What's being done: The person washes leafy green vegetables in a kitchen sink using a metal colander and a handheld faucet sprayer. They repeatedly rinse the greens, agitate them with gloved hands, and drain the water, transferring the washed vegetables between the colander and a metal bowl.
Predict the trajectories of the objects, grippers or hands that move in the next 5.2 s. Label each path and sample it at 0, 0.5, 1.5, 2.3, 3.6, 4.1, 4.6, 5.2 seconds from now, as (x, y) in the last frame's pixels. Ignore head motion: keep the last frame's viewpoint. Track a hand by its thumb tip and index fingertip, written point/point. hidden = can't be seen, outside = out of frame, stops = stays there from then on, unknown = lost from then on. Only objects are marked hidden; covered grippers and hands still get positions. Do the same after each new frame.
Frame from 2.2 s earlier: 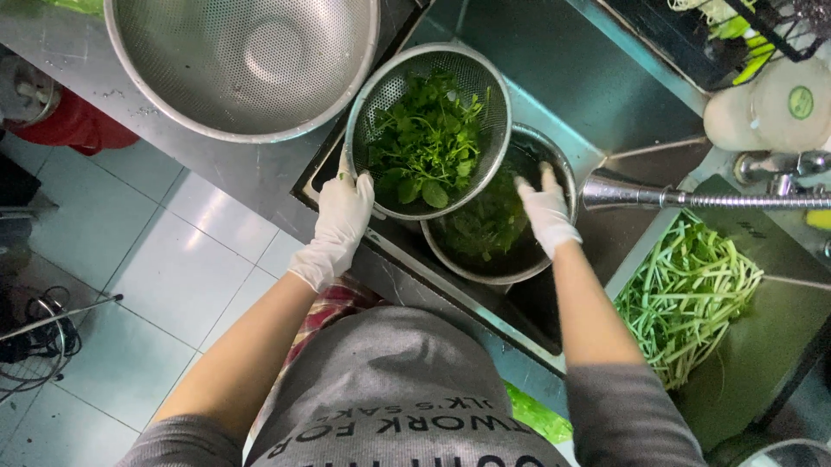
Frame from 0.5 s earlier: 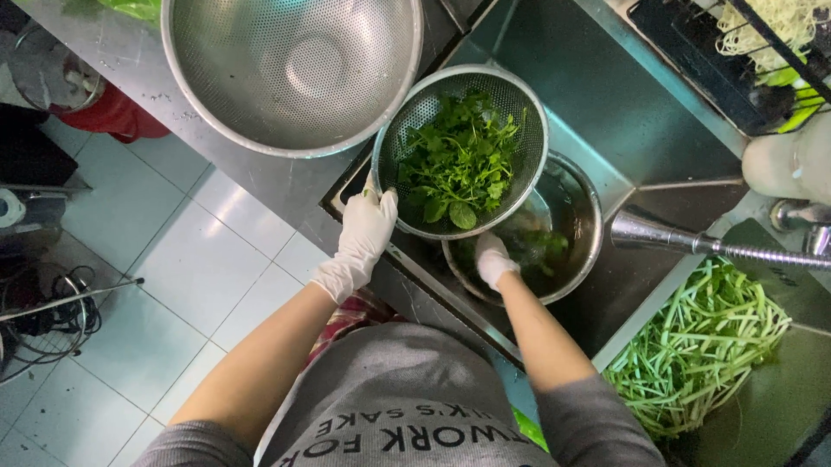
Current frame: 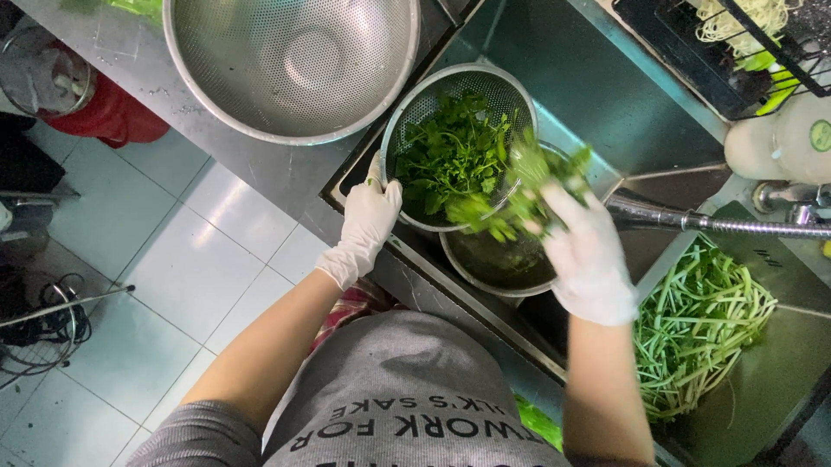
small metal colander: (460, 147) (456, 146) (458, 141) (459, 146) (465, 151) (467, 150) (473, 155) (476, 165)
pile of leafy greens: (454, 156) (453, 156) (454, 148) (455, 153) (459, 158) (458, 155) (459, 160) (473, 161)
right hand: (526, 183)/(536, 170) (546, 193)/(532, 186) (534, 197)/(541, 190) (517, 226)/(519, 230) (485, 250)/(479, 245) (497, 265)/(492, 253) (449, 182)/(455, 132) (448, 197)/(452, 163)

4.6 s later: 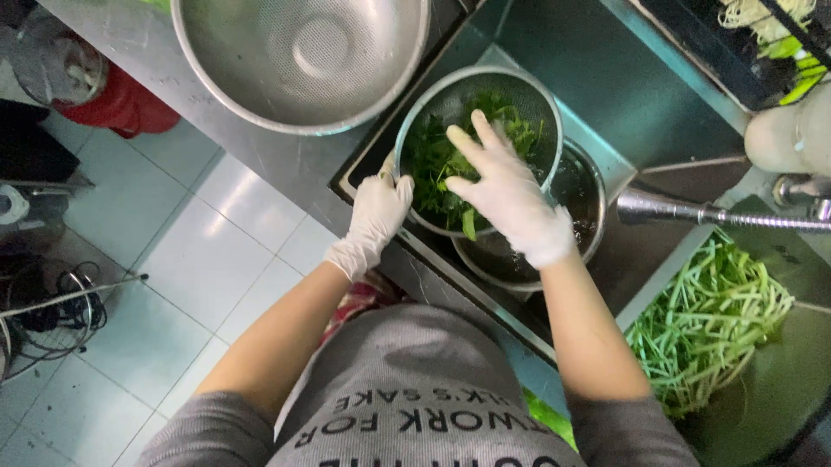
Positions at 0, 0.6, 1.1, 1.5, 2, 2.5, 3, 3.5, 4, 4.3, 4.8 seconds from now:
small metal colander: (479, 150) (482, 161) (467, 130) (469, 132) (471, 137) (476, 144) (475, 141) (475, 144) stops
pile of leafy greens: (465, 156) (478, 157) (464, 138) (466, 140) (465, 143) (466, 152) (471, 148) (472, 150) (468, 151) stops
right hand: (453, 178)/(459, 127) (452, 194)/(457, 159) (522, 235)/(532, 234) (497, 238)/(502, 242) (510, 250)/(515, 240) (519, 153)/(514, 140) (610, 239)/(577, 220) (588, 219)/(547, 217) (544, 200)/(543, 206) (488, 137)/(502, 135) (559, 151)/(526, 127)

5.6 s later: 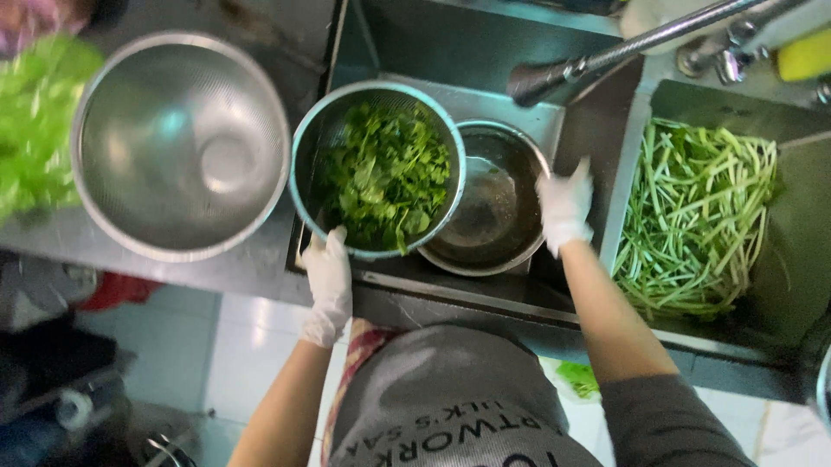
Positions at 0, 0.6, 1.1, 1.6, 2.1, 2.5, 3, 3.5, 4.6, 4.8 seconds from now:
small metal colander: (378, 170) (373, 174) (369, 177) (350, 173) (358, 173) (359, 177) (364, 177) (367, 184) (431, 190) (445, 186)
steel mixing bowl: (475, 198) (489, 205) (534, 221) (576, 243) (617, 266) (676, 216) (812, 253) (626, 214) (452, 185) (452, 185)
pile of leafy greens: (387, 174) (396, 173) (395, 179) (378, 177) (393, 181) (394, 185) (403, 187) (419, 198) (444, 200) (450, 197)
left hand: (340, 232)/(330, 229) (342, 233)/(331, 227) (339, 235)/(333, 226) (330, 237)/(330, 226) (334, 234)/(330, 221) (332, 236)/(323, 222) (337, 236)/(329, 225) (350, 265)/(344, 254) (391, 230)/(385, 234) (396, 202)/(375, 202)
right hand: (545, 181)/(584, 165) (525, 246)/(527, 244) (583, 266)/(586, 269) (633, 302)/(629, 301) (640, 354)/(632, 343) (626, 338)/(611, 319) (649, 243)/(633, 203) (613, 308)/(606, 296) (554, 185)/(566, 163) (702, 76)/(782, 41)

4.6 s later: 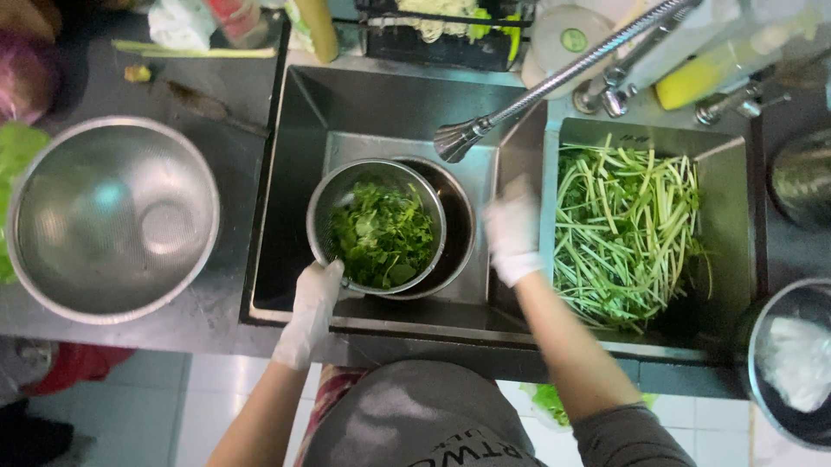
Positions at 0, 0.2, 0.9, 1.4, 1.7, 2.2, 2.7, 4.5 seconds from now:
small metal colander: (377, 227) (394, 222) (402, 222) stops
chrome faucet sprayer: (461, 137) (461, 137) (456, 168) (471, 172) stops
left hand: (340, 268)/(338, 273) (348, 242)/(329, 244) (334, 270)/(334, 255) (336, 272)/(339, 256) (339, 272)/(343, 260) (382, 276)/(390, 261) (497, 307)/(496, 293) (335, 285)/(330, 271)
right hand: (488, 212)/(497, 191) (593, 108)/(647, 76) (450, 151)/(464, 136) (471, 164)/(483, 142) (498, 170)/(471, 159) (413, 258)/(425, 260) (402, 251)/(417, 254) (452, 191)/(445, 183)

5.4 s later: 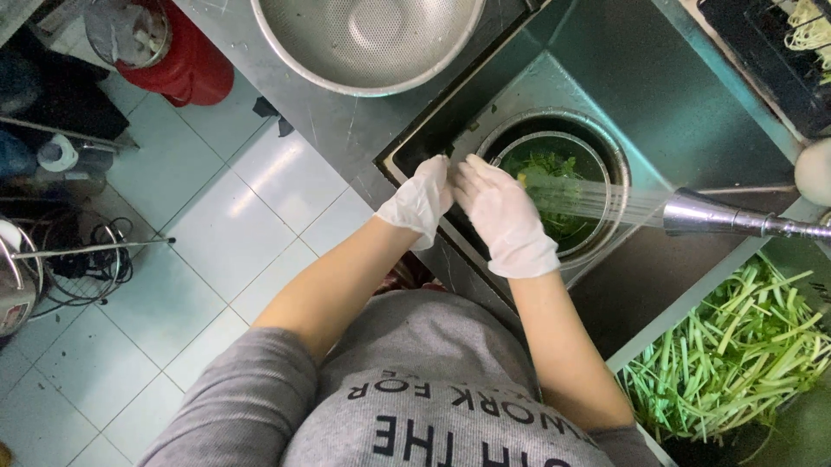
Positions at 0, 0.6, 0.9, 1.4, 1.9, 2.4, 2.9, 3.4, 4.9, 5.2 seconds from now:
pile of leafy greens: (554, 197) (554, 197) (554, 197) (523, 191) (525, 188) (543, 196) (522, 186) (530, 190) (528, 187) (528, 180)
left hand: (455, 156)/(449, 166) (444, 178)/(456, 153) (441, 179)/(450, 161) stops
right hand: (485, 168)/(473, 155) (688, 208)/(725, 221) (635, 187)/(672, 189) (557, 189)/(559, 191) (541, 197)/(558, 173) (559, 210)/(566, 195) (498, 220)/(510, 188) (544, 191)/(561, 177) (522, 239)/(544, 203) (500, 204)/(507, 179)

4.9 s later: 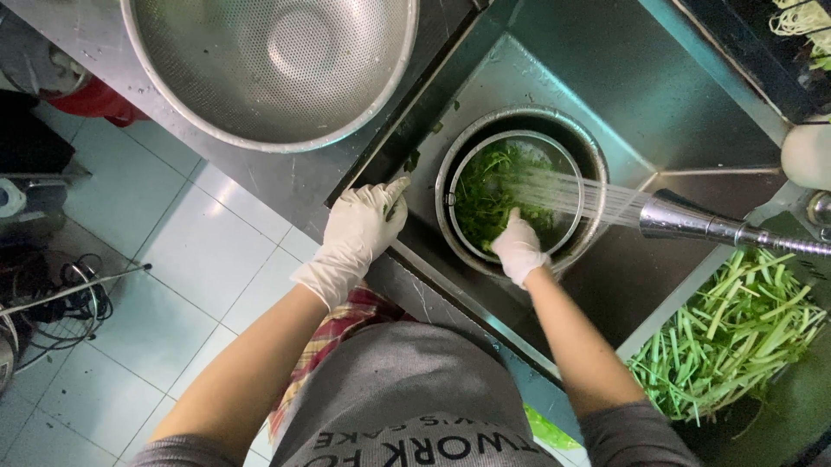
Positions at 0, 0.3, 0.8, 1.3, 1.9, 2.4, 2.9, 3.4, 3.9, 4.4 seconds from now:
pile of leafy greens: (497, 192) (497, 186) (500, 191) (496, 195) (502, 185) (502, 189) (495, 207) (490, 198) (516, 193) (516, 194)
right hand: (498, 246)/(517, 204) (471, 212)/(475, 184) (487, 221)/(491, 197) (483, 218)/(498, 192) (480, 213)/(496, 176) (478, 214)/(495, 186) (513, 217)/(521, 197) (493, 208)/(494, 184) (492, 230)/(504, 207) (503, 224)/(507, 202)

